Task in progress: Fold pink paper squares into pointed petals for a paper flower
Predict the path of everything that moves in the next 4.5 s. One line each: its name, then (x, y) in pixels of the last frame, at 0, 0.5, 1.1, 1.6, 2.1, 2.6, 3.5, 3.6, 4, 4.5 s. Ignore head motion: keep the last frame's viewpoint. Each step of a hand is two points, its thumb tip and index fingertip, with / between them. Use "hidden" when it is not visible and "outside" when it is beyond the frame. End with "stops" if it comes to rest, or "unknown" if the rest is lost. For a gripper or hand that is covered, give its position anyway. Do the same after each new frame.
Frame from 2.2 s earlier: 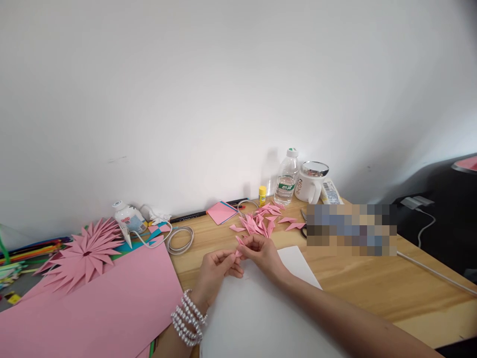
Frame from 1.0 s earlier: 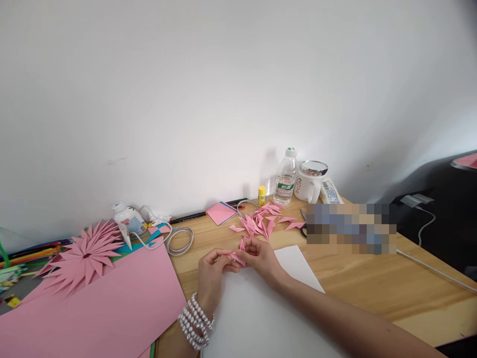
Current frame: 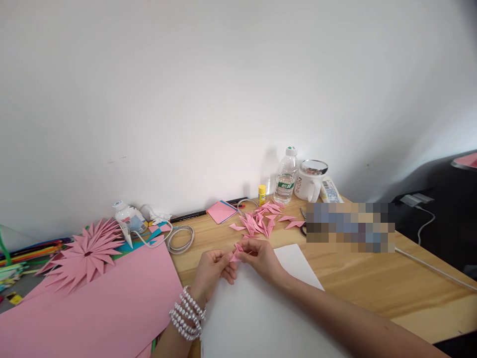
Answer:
left hand: (236, 253)/(235, 264) (237, 256)/(235, 264) (238, 252)/(240, 256) (235, 252)/(238, 253) (234, 251)/(233, 249) (235, 255)/(233, 249) (233, 252)/(230, 249) (235, 254)/(232, 250) (237, 254)/(236, 253) (238, 258)/(247, 254)
right hand: (235, 254)/(235, 255) (235, 254)/(236, 253) (239, 248)/(239, 246) (238, 249)/(235, 245) (239, 249)/(236, 243) (239, 250)/(238, 244) (238, 255)/(236, 253) (238, 255)/(235, 254) (237, 254)/(235, 256) (237, 256)/(239, 256)

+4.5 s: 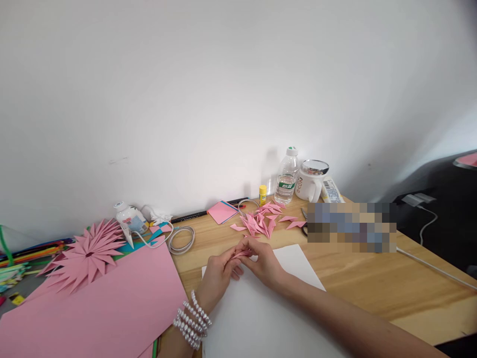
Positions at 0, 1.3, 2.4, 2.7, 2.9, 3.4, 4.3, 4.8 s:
left hand: (239, 259)/(248, 255) (240, 256)/(241, 263) (236, 251)/(235, 257) (231, 247)/(232, 255) (229, 247)/(228, 257) (229, 246)/(230, 260) (230, 247)/(230, 250) (225, 247)/(224, 244)
right hand: (238, 257)/(240, 257) (238, 256)/(243, 260) (241, 243)/(246, 253) (242, 241)/(247, 251) (241, 242)/(246, 252) (240, 246)/(240, 244) (240, 244)/(245, 251) (246, 241)/(256, 214)

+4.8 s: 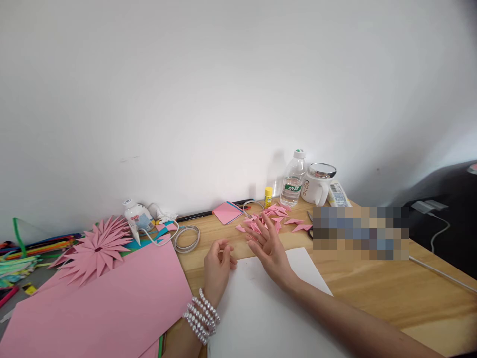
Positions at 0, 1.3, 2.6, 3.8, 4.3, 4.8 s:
pink paper square: (227, 212) (227, 212) (219, 213) (226, 243) (234, 251) (231, 252)
left hand: (231, 245)/(229, 243) (229, 255)/(235, 255) (224, 239)/(226, 246) (228, 241)/(228, 236) (233, 244)/(239, 244) (234, 246)/(236, 247)
right hand: (253, 240)/(263, 214) (227, 232)/(222, 232) (222, 214)/(222, 214) (236, 257)/(237, 259) (244, 245)/(238, 246) (246, 243)/(236, 246)

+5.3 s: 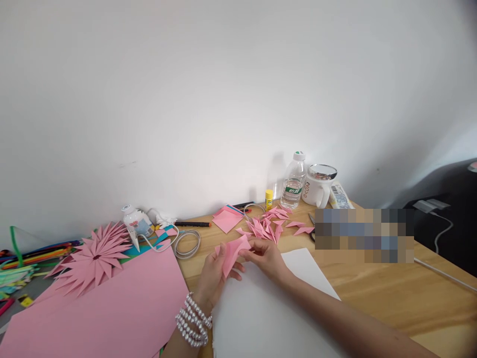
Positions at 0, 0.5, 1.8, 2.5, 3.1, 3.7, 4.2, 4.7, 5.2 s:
left hand: (229, 245)/(242, 250) (253, 275)/(238, 237) (239, 267)/(233, 256) (232, 252)/(230, 248) (235, 255)/(233, 251) (232, 251)/(233, 248) (239, 254)/(239, 249) (238, 252)/(240, 249) (234, 250)/(238, 250)
right hand: (242, 255)/(241, 256) (245, 247)/(246, 250) (240, 267)/(232, 262) (238, 257)/(240, 249) (241, 256)/(241, 251) (242, 261)/(242, 248) (246, 255)/(245, 248) stops

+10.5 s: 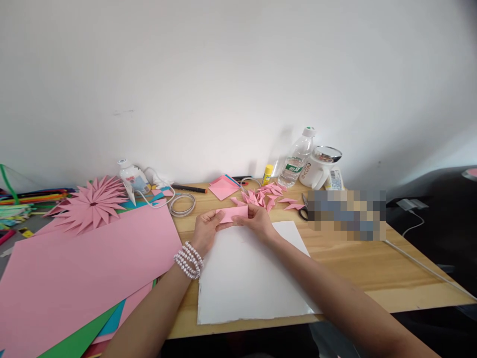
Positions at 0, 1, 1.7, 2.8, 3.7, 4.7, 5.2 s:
pink paper square: (233, 214) (233, 214) (231, 213) (227, 212) (227, 210) (226, 207) (220, 205)
left hand: (226, 212)/(230, 213) (233, 221)/(234, 215) (233, 221)/(230, 212) (230, 219)/(227, 210) (231, 217)/(228, 211) (230, 214)/(226, 205) (224, 211)/(221, 203)

